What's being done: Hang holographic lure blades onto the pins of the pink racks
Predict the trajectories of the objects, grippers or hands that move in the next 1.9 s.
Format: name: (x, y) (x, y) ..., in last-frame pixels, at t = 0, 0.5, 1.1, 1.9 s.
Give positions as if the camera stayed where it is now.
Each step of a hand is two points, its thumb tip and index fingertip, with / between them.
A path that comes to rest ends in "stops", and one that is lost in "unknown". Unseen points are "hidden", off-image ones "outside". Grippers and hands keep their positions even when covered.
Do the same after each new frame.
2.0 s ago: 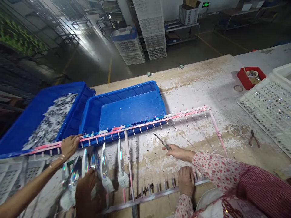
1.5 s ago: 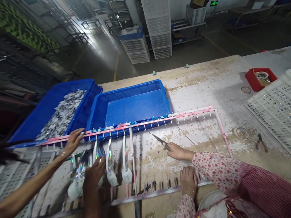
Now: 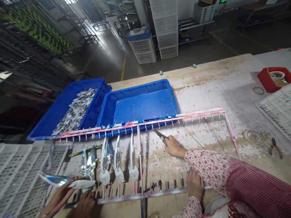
dark needle-nose pliers: (162, 137) (160, 143) (163, 135) (162, 142)
right hand: (167, 146)/(165, 143) (161, 147)/(159, 148) (168, 145)/(166, 142) (165, 156)/(161, 152)

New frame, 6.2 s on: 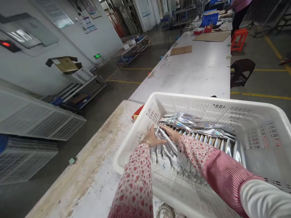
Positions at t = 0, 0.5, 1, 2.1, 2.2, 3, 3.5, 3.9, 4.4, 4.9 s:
left hand: (165, 142)/(153, 126) (171, 143)/(169, 137) unknown
right hand: (159, 126)/(156, 129) (168, 138)/(169, 130) unknown

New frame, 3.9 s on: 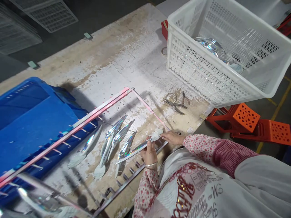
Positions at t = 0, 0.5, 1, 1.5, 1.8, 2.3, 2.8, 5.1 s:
holographic lure blade: (140, 147) (141, 127) (141, 116) (142, 116) (146, 120) stops
holographic lure blade: (125, 150) (125, 150) (125, 150) (125, 150) (124, 146) (89, 175) (83, 201) (124, 127)
left hand: (149, 141)/(148, 140) (149, 128)/(147, 128) (144, 117)/(147, 122) (145, 116)/(148, 119) (128, 150)/(122, 148) (111, 165)/(101, 169) (92, 188)/(95, 183) (128, 128)/(128, 124)
right hand: (163, 138)/(161, 138) (154, 124)/(154, 125) (129, 94)/(121, 91) (129, 94)/(121, 90) (136, 106)/(132, 103) (154, 150)/(154, 147) (153, 150)/(151, 149) (113, 104)/(107, 97)

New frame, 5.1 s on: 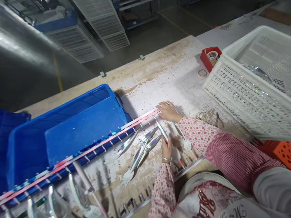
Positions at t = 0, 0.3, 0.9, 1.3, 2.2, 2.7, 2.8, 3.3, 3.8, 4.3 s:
holographic lure blade: (165, 137) (170, 143) stops
holographic lure blade: (136, 160) (137, 163) (127, 187) (146, 202) (146, 195) (146, 173) (147, 169) (150, 150) (155, 149) (156, 151)
holographic lure blade: (152, 145) (152, 145) (152, 145) (152, 145) (152, 145) (152, 145) (152, 145) (152, 145) (147, 148) (141, 152)
left hand: (167, 139)/(166, 134) (151, 148)/(145, 143) (127, 178)/(123, 176) (122, 203)/(132, 197) (151, 188)/(147, 181) (153, 174)/(146, 166) unknown
right hand: (160, 113)/(156, 107) (169, 122)/(166, 116) (180, 166)/(176, 166) (171, 177)/(169, 176) (169, 178)/(171, 177) (170, 179)/(170, 175) (163, 160)/(162, 158) (144, 122)/(144, 116) (145, 123)/(144, 116) (162, 172)/(160, 171)

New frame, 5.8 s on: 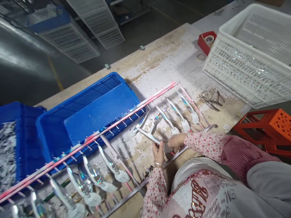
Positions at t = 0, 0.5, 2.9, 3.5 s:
holographic lure blade: (153, 139) (153, 128) (157, 128) (157, 128)
holographic lure blade: (156, 121) (156, 121) (133, 178) (142, 145)
left hand: (162, 141)/(160, 142) (157, 131)/(159, 133) (149, 163)/(147, 163) (150, 148)/(150, 150)
right hand: (168, 146)/(168, 146) (144, 106)/(143, 102) (160, 163)/(159, 164) unknown

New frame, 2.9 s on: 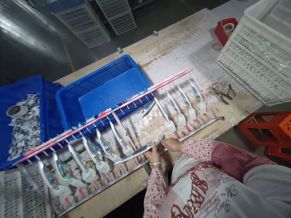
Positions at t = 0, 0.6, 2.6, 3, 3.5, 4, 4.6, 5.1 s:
holographic lure blade: (140, 151) (149, 125) (150, 122) stops
holographic lure blade: (145, 111) (145, 111) (109, 179) (125, 172) (125, 169) (121, 157) (133, 133) (135, 126)
left hand: (155, 141)/(152, 142) (157, 129)/(155, 131) (121, 166)/(118, 163) (134, 159)/(133, 159) (137, 155)/(134, 156) (138, 150)/(133, 150) (138, 135)/(140, 137) (138, 127)/(141, 130)

